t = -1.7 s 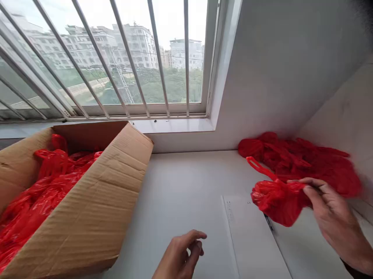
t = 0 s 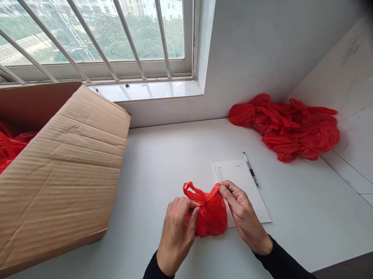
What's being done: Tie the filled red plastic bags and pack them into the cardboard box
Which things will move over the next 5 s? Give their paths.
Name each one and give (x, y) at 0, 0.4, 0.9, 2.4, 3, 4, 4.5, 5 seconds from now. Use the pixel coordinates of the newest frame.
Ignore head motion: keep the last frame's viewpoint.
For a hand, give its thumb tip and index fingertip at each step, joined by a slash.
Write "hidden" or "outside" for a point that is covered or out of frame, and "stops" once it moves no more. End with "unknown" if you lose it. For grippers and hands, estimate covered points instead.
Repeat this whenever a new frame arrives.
filled red plastic bag: (209, 212) (206, 211) (207, 215) (198, 217) (201, 216) (205, 209) (202, 216) (205, 214)
left hand: (198, 207)/(199, 216) (204, 212)/(203, 199) (197, 199)/(202, 199) (198, 221)/(196, 209) (184, 221)/(183, 205) (184, 212)/(177, 206) (188, 214)/(187, 212) (180, 219)/(176, 211)
right hand: (222, 187)/(219, 196) (218, 188)/(216, 199) (219, 192)/(217, 198) (209, 215)/(204, 199) (221, 197)/(218, 193) unknown

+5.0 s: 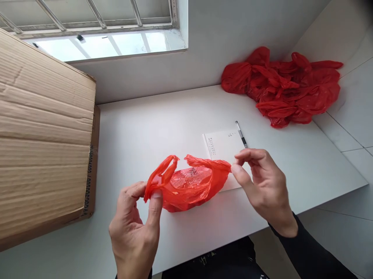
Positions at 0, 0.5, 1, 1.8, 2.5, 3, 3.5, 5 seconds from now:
filled red plastic bag: (188, 184) (186, 191) (186, 195) (185, 200) (186, 199) (187, 201) (189, 200) (190, 203)
left hand: (160, 192)/(156, 185) (164, 206)/(162, 195) (178, 201)/(160, 200) (167, 196)/(173, 193) (169, 197)/(168, 189) unknown
right hand: (234, 166)/(234, 156) (203, 204)/(202, 210) (204, 187)/(201, 191) (198, 192)/(203, 199) (204, 185)/(207, 193) (199, 205)/(199, 201) (204, 193)/(203, 200) (210, 204)/(193, 196)

